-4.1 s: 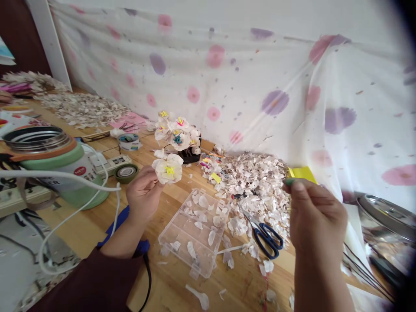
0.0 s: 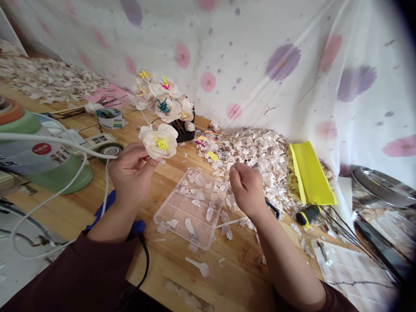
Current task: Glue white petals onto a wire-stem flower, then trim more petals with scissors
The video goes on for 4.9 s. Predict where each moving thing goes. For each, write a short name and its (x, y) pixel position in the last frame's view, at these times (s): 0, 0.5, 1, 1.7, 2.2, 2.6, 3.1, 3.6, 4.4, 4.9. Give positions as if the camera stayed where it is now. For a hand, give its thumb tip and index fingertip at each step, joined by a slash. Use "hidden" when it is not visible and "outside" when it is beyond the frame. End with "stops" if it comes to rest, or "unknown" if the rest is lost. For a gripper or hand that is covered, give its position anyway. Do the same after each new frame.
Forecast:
white wire-stem flower with yellow center: (159, 142) (160, 143) (165, 144) (169, 145) (169, 145) (170, 146) (168, 144) (165, 145) (248, 193) (245, 204)
left hand: (161, 155)/(157, 152) (161, 155)/(159, 151) (162, 155)/(162, 153) (162, 157)/(163, 155) (162, 157)/(163, 154) (162, 156)/(163, 156) (161, 156)/(163, 155) (162, 156)/(161, 156) (246, 251)/(230, 225) (232, 265)/(210, 228)
right hand: (232, 169)/(239, 183) (222, 187)/(215, 189) (219, 198)/(217, 194) (221, 192)/(217, 196) (221, 200)/(212, 199) (221, 200)/(210, 199) (221, 189)/(214, 194) (231, 170)/(229, 183) (254, 254)/(197, 245) unknown

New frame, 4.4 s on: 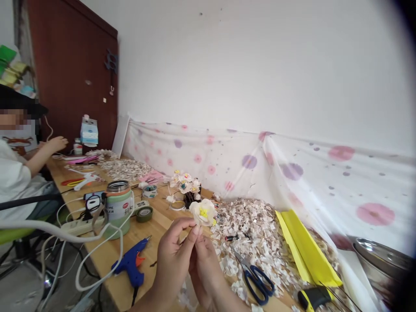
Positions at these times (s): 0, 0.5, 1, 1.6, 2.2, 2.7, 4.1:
white wire-stem flower with yellow center: (203, 212) (199, 213) (150, 226) (151, 230) (163, 233) (166, 228) (183, 234)
left hand: (198, 227)/(197, 225) (193, 227)/(191, 227) (155, 250)/(148, 245) (147, 254)/(144, 248) (158, 258)/(156, 250) (162, 250)/(161, 244) (179, 259)/(177, 247)
right hand: (200, 228)/(186, 240) (198, 234)/(192, 258) (211, 236)/(212, 237) (209, 249)/(211, 249) (210, 247)/(212, 247) (211, 245)/(213, 246) (177, 250)/(182, 275)

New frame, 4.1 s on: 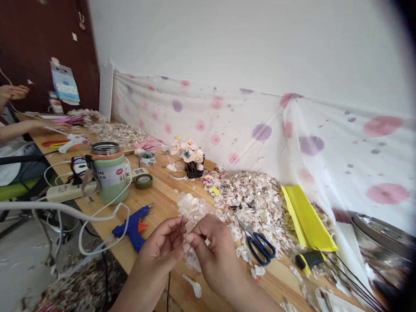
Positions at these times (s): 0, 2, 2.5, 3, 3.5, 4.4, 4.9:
white wire-stem flower with yellow center: (192, 207) (170, 188) (196, 203) (200, 207) (201, 208) (190, 200) (199, 202)
left hand: (188, 235)/(185, 219) (166, 219)/(157, 215) (187, 237)/(194, 232) (190, 238)/(198, 239) (188, 239)/(197, 248) (183, 230)/(179, 229) (195, 235)/(188, 229)
right hand: (186, 226)/(193, 252) (329, 191)/(327, 201) (198, 228)/(187, 237) (202, 226)/(199, 245) (191, 239)/(188, 258) unknown

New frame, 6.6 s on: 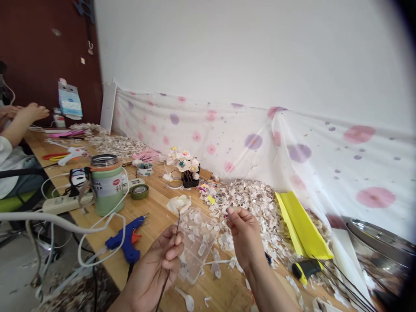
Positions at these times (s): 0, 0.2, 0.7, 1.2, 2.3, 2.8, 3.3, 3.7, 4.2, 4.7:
white wire-stem flower with yellow center: (179, 205) (181, 207) (192, 216) (200, 223) (171, 228) (166, 227) (177, 224) (177, 220) (177, 216) (187, 198)
left hand: (178, 244)/(173, 232) (180, 244)/(176, 233) (188, 246)/(189, 236) (192, 255)/(195, 241) (161, 271)/(168, 248) (156, 280)/(162, 251) (170, 270)/(171, 248) (171, 260)/(170, 242) (167, 249)/(168, 237) (194, 222)/(190, 224)
right hand: (229, 207)/(233, 222) (213, 214)/(216, 236) (195, 231)/(192, 242) (200, 233)/(204, 246) outside/(203, 307) outside outside (203, 301)/(190, 303) (217, 205)/(214, 210) (210, 222)/(211, 230)

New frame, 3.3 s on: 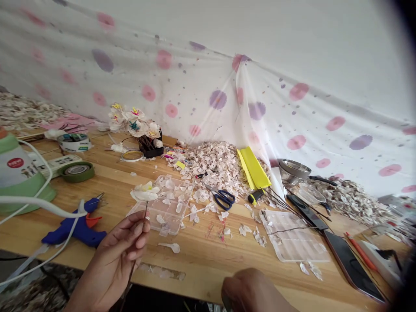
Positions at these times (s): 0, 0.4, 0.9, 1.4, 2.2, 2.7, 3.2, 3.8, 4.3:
white wire-stem flower with yellow center: (146, 192) (144, 188) (144, 185) (152, 164) (151, 172) (159, 190) (173, 195) (143, 168) (151, 172)
left hand: (149, 234)/(145, 216) (148, 225)/(142, 211) (140, 218)/(138, 208) (166, 186)/(163, 189) (163, 193)/(160, 195) (160, 206)/(160, 195) (170, 210)/(170, 185) (151, 189)/(151, 194) (155, 188)/(153, 194)
right hand: (231, 306)/outside (188, 242)/(176, 248) (188, 166)/(186, 171) (185, 181)/(186, 188) (170, 197)/(175, 200) (169, 204)/(167, 207) (177, 204)/(186, 198) (204, 169)/(196, 172) (187, 187)/(185, 189)

